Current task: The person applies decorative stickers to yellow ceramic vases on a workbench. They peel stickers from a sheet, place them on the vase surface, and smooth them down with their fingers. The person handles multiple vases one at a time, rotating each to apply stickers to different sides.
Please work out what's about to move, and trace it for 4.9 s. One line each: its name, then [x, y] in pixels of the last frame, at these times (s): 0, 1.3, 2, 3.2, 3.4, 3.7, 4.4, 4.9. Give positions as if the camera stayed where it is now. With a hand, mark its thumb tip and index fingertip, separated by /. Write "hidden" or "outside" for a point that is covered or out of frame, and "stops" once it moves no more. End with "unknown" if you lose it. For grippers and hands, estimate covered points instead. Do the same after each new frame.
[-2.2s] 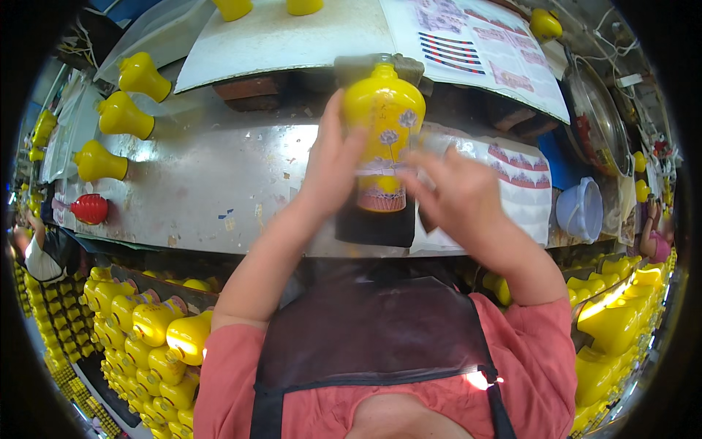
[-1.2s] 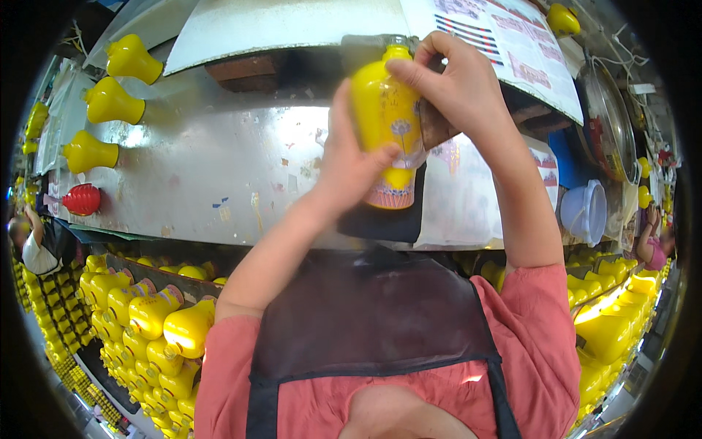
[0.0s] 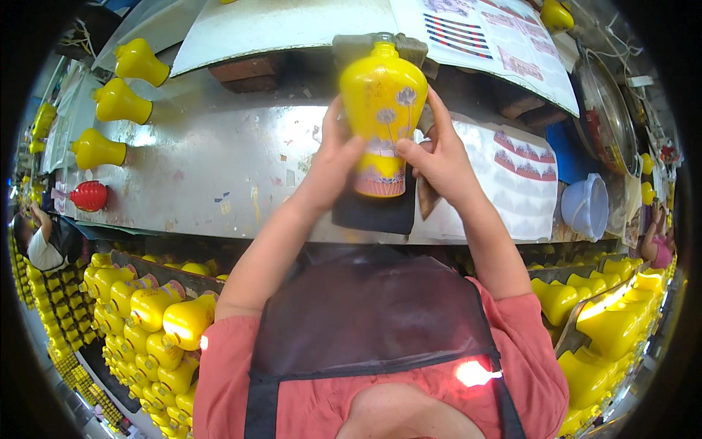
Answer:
brown flat scraper: [427, 192] [427, 195] [423, 198] [430, 183] [433, 174] [426, 166] [424, 163] [435, 184]
left hand: [364, 141]/[343, 99] [366, 134]/[334, 80] [371, 136]/[330, 84] [363, 133]/[334, 82] [371, 134]/[336, 75] [390, 135]/[373, 75] [397, 134]/[371, 72] [366, 141]/[337, 87]
right hand: [398, 147]/[422, 91] [401, 146]/[421, 93] [402, 138]/[425, 93] [419, 118]/[424, 86] [417, 112]/[424, 79] [402, 102]/[416, 70] [400, 106]/[413, 70] [408, 133]/[425, 79]

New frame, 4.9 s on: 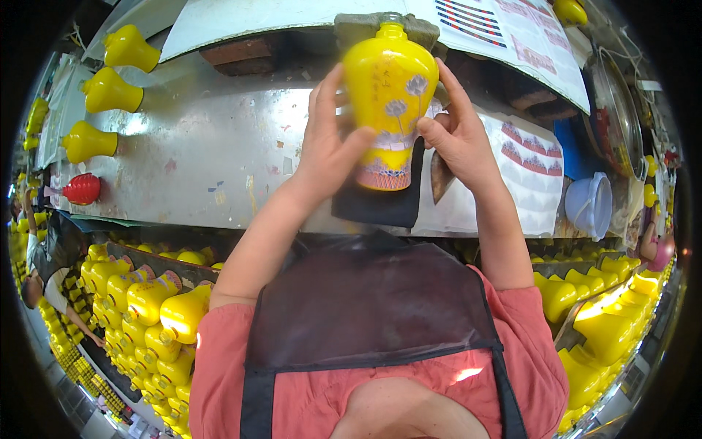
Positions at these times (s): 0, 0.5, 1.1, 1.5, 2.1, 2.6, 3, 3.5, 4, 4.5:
brown flat scraper: [441, 176] [431, 172] [426, 150] [425, 144] [431, 143] [461, 62] [396, 75] [387, 153] [420, 177] [408, 181]
left hand: [369, 128]/[338, 69] [371, 126]/[335, 68] [390, 133]/[342, 59] [395, 129]/[346, 61] [396, 130]/[346, 63] [398, 130]/[347, 62] [371, 99]/[341, 52] [361, 69]/[352, 41] [390, 111]/[340, 51] [373, 109]/[342, 56]
right hand: [415, 121]/[433, 64] [406, 122]/[430, 64] [392, 85]/[420, 46] [393, 77]/[421, 47] [404, 91]/[387, 58] [439, 24]/[430, 14] [417, 110]/[404, 95] [411, 176]/[392, 170] [402, 123]/[431, 78] [391, 122]/[441, 66]

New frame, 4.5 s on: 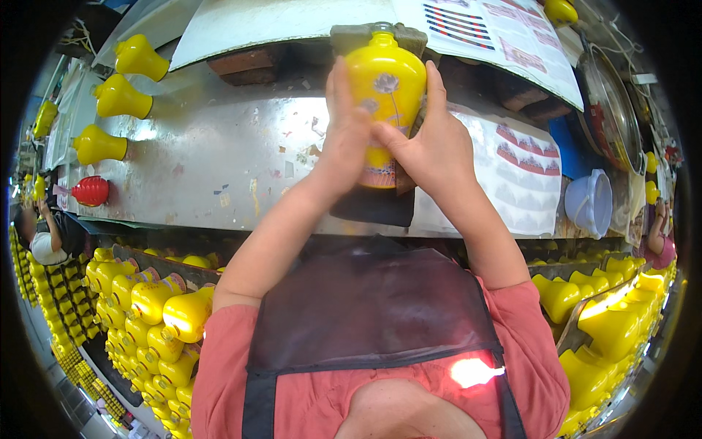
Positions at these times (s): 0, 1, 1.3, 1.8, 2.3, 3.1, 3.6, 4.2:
brown flat scraper: [404, 181] [426, 164] [423, 164] [425, 163] [424, 53] [449, 97] [367, 173] [407, 56]
left hand: [368, 114]/[339, 65] [388, 120]/[332, 59] [384, 125]/[340, 66] [402, 142]/[340, 63] [402, 142]/[342, 64] [324, 92]/[350, 68] [299, 103]/[340, 77] [396, 95]/[361, 46]
right hand: [385, 125]/[432, 71] [401, 116]/[420, 66] [400, 116]/[423, 60] [413, 104]/[425, 63] [409, 71]/[413, 45] [435, 108]/[447, 95] [390, 180]/[376, 172] [413, 58]/[417, 35]

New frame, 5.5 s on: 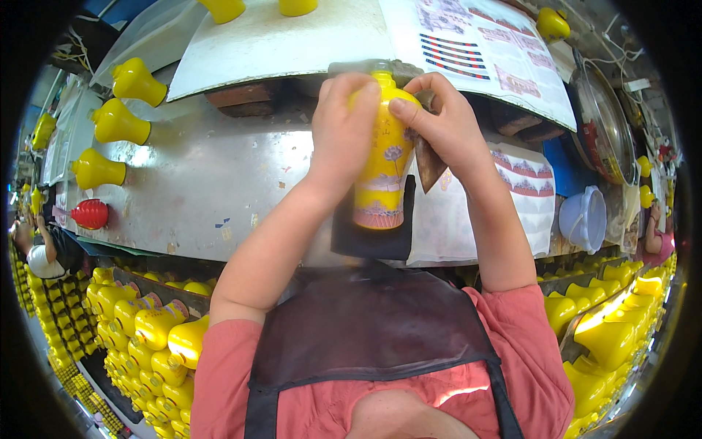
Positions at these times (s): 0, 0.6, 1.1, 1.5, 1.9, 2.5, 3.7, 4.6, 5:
brown flat scraper: [429, 162] [431, 171] [453, 114] [368, 191] [407, 80] [396, 119] [390, 191] [407, 188] [413, 172]
left hand: [372, 89]/[367, 87] [379, 92]/[369, 85] [353, 90]/[368, 84] [341, 91]/[363, 81] [378, 145]/[346, 91] [359, 85]/[367, 85] [356, 131]/[364, 104] [349, 119]/[343, 95] [347, 124]/[339, 100]
right hand: [393, 110]/[410, 95] [399, 112]/[408, 94] [438, 125]/[435, 112] [373, 236]/[364, 228] [415, 86]/[411, 61] [415, 150]/[395, 140] [407, 229]/[394, 230] [411, 182]/[405, 173] [418, 176]/[423, 163]

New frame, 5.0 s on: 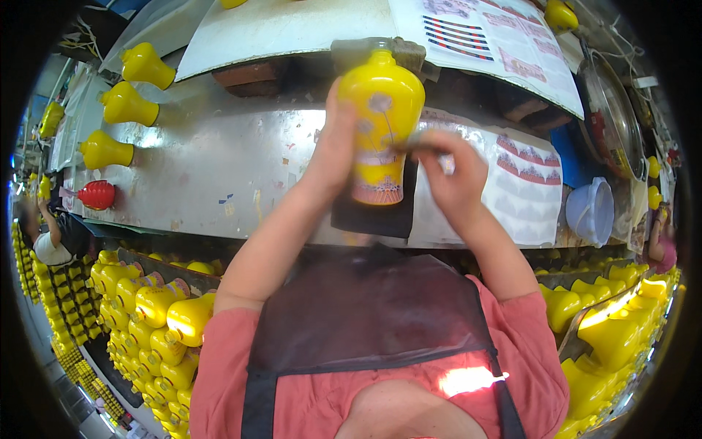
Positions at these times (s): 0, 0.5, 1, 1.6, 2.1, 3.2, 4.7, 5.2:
yellow vase with floral decals: [381, 121] [378, 120] [379, 119] [382, 114] [377, 114] [379, 119] [384, 118] [392, 139]
brown flat scraper: [415, 147] [428, 109] [426, 86] [368, 183] [436, 149] [478, 125] [440, 124] [456, 167]
thin dark patterned sticker strip: [461, 50] [461, 50] [461, 50] [461, 50] [461, 50] [457, 55] [392, 66] [404, 92]
left hand: [349, 100]/[343, 79] [393, 160]/[335, 98] [387, 196]/[358, 114] [380, 187]/[355, 123] [374, 193]/[343, 123] [386, 134]/[332, 81] [371, 62]/[362, 70] [371, 87]/[364, 85]
right hand: [420, 152]/[424, 138] [424, 116]/[439, 96] [428, 95]/[435, 75] [397, 181]/[392, 178] [446, 146]/[440, 133] [481, 76]/[471, 88] [411, 65]/[416, 74] [431, 94]/[435, 99]

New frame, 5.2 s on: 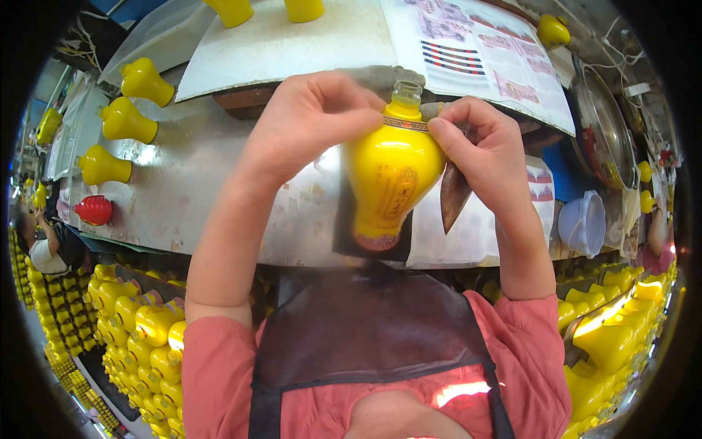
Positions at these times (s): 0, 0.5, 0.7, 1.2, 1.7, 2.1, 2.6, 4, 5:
yellow vase with floral decals: [393, 170] [392, 175] [394, 178] [395, 182] [394, 187] [393, 189] [391, 191] [392, 192] [388, 210]
brown flat scraper: [453, 195] [447, 200] [449, 203] [459, 203] [463, 216] [462, 219] [465, 226] [464, 230] [449, 237]
thin dark patterned sticker strip: [405, 124] [409, 133] [409, 139] [413, 151] [405, 156] [402, 161] [394, 166] [396, 173] [408, 205]
left hand: [374, 119]/[367, 117] [378, 126]/[370, 123] [379, 128]/[371, 125] [380, 139]/[372, 136] [378, 143]/[369, 138] [377, 145]/[372, 141] [367, 140]/[366, 135] [362, 143]/[396, 128] [404, 179]/[391, 160]
right hand: [431, 126]/[434, 129] [434, 129]/[438, 130] [434, 132]/[436, 134] [433, 134]/[429, 127] [422, 148]/[409, 132] [418, 153]/[410, 134] [423, 165]/[416, 137] [421, 163]/[416, 137] [423, 160]/[423, 156]

